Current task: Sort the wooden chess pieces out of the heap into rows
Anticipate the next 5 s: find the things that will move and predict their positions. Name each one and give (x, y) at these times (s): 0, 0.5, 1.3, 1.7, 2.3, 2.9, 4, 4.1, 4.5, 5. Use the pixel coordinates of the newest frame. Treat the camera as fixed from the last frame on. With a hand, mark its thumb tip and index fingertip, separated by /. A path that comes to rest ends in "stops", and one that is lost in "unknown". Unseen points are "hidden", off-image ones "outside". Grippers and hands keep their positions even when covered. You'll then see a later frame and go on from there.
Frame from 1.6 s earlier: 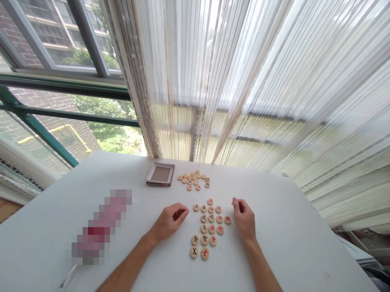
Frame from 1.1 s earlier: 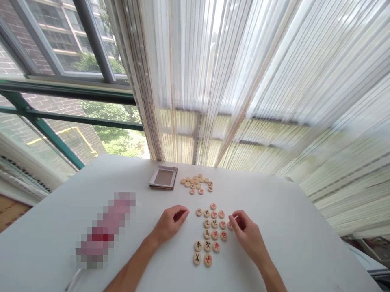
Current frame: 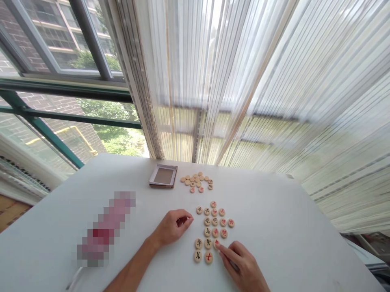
left hand: (191, 219)/(192, 222) (192, 219)/(193, 222) (189, 197)/(191, 199) (197, 189)/(200, 188) (208, 221)/(219, 215) (196, 207)/(206, 205) (188, 200)/(192, 201) (195, 212)/(194, 212) (200, 243)/(194, 234) (199, 253)/(191, 236)
right hand: (224, 256)/(215, 245) (221, 256)/(212, 243) (234, 235)/(226, 227) (229, 210)/(223, 205) (227, 212)/(221, 210) (229, 215)/(224, 219) (218, 238)/(223, 252) (217, 239)/(222, 252) (214, 241)/(218, 254) (214, 249)/(219, 263)

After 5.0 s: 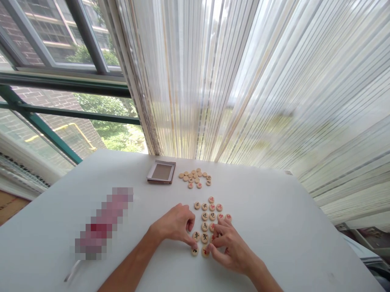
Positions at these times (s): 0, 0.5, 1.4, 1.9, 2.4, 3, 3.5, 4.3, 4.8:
round wooden chess piece with red character: (196, 180) (196, 180) hidden hidden (199, 177) (205, 205) (201, 214) (203, 218) (203, 217)
left hand: (196, 247)/(188, 231) (197, 217)/(189, 218) (201, 173)/(201, 172) (195, 178)/(200, 176) (199, 181)/(200, 181) (207, 206)/(209, 207) (203, 215)/(205, 224) (204, 224)/(209, 214) (204, 223)/(202, 215)
right hand: (211, 244)/(215, 257) (219, 227)/(216, 236) (240, 201)/(236, 198) (242, 199)/(237, 199) (242, 200)/(237, 199) (220, 215)/(217, 203) (206, 219)/(202, 213) (207, 217)/(206, 217) (208, 218)/(204, 214)

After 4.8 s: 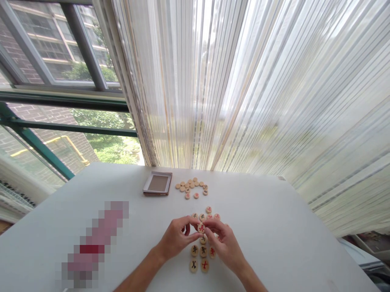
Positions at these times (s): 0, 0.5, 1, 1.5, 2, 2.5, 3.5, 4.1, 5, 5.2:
round wooden chess piece with red character: (201, 229) (202, 229) (202, 235) (202, 229) (199, 231) (200, 234) (202, 227) (203, 227) (218, 216) (217, 214)
left hand: (202, 234)/(200, 226) (204, 234)/(203, 226) (205, 243)/(206, 237) (203, 236)/(201, 228) (202, 236)/(200, 229) (202, 235)/(196, 232) (201, 234)/(206, 221) (202, 233)/(206, 221) (196, 222)/(198, 221) (196, 222)/(198, 221)
right hand: (206, 228)/(202, 225) (206, 230)/(204, 229) (203, 232)/(206, 237) (206, 234)/(202, 227) (205, 234)/(201, 230) (203, 237)/(200, 236) (207, 230)/(204, 224) (210, 228)/(210, 225) (225, 214)/(220, 210) (222, 216)/(216, 208)

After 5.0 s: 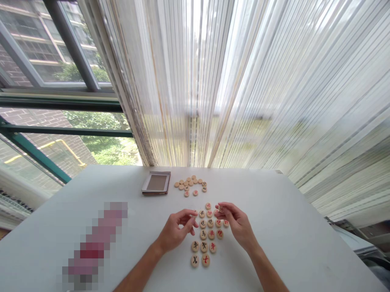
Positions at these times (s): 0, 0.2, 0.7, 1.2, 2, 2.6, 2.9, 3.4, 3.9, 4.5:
round wooden chess piece with red character: (217, 212) (216, 210) (202, 225) (202, 223) (193, 214) (199, 199) (202, 198) (201, 204) stops
left hand: (196, 218)/(198, 217) (195, 218)/(197, 217) (201, 224)/(201, 220) (202, 227)/(204, 221) (193, 211)/(195, 209) (202, 200)/(202, 199) (206, 201)/(206, 199) (204, 202)/(204, 202) stops
right hand: (224, 209)/(219, 206) (221, 211)/(215, 204) (205, 228)/(202, 223) (207, 225)/(202, 222) (221, 208)/(211, 203) stops

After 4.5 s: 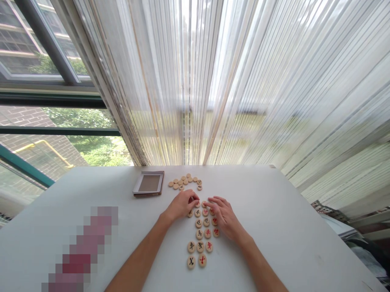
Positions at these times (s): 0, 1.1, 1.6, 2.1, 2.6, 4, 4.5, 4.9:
round wooden chess piece with red character: hidden hidden hidden hidden hidden (202, 206) (214, 206) (219, 201)
left hand: (199, 200)/(200, 202) (194, 191)/(196, 193) (184, 191)/(185, 186) (191, 190)/(194, 185) (194, 187)/(198, 185) (203, 209)/(204, 204) (191, 188)/(191, 188) (188, 190)/(190, 187)
right hand: (215, 206)/(205, 202) (221, 202)/(209, 201) (226, 199)/(212, 202) (225, 200)/(212, 202) (226, 200)/(213, 202) (210, 216)/(205, 209) (217, 209)/(212, 205) (221, 204)/(221, 195)

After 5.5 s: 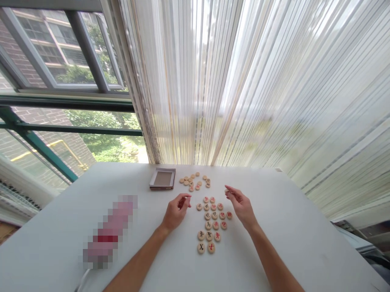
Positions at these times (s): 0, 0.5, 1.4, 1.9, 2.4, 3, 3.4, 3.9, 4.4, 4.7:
round wooden chess piece with red character: (227, 192) (206, 205) (202, 209) (203, 212) (201, 213) (196, 204) (202, 210) (203, 216) (202, 212) (199, 208)
left hand: (191, 199)/(192, 198) (200, 210)/(200, 205) (201, 211)/(202, 206) (201, 211)/(204, 209) (203, 214)/(201, 214) (195, 204)/(195, 197) (202, 212)/(203, 205) (207, 222)/(207, 216) (203, 215)/(204, 209) (200, 210)/(200, 203)
right hand: (229, 192)/(226, 186) (209, 208)/(206, 204) (210, 214)/(207, 205) (206, 217)/(203, 211) (204, 220)/(201, 215) (223, 203)/(221, 195) (214, 210)/(211, 205) (206, 216)/(207, 217) (207, 215)/(204, 209) (213, 212)/(208, 206)

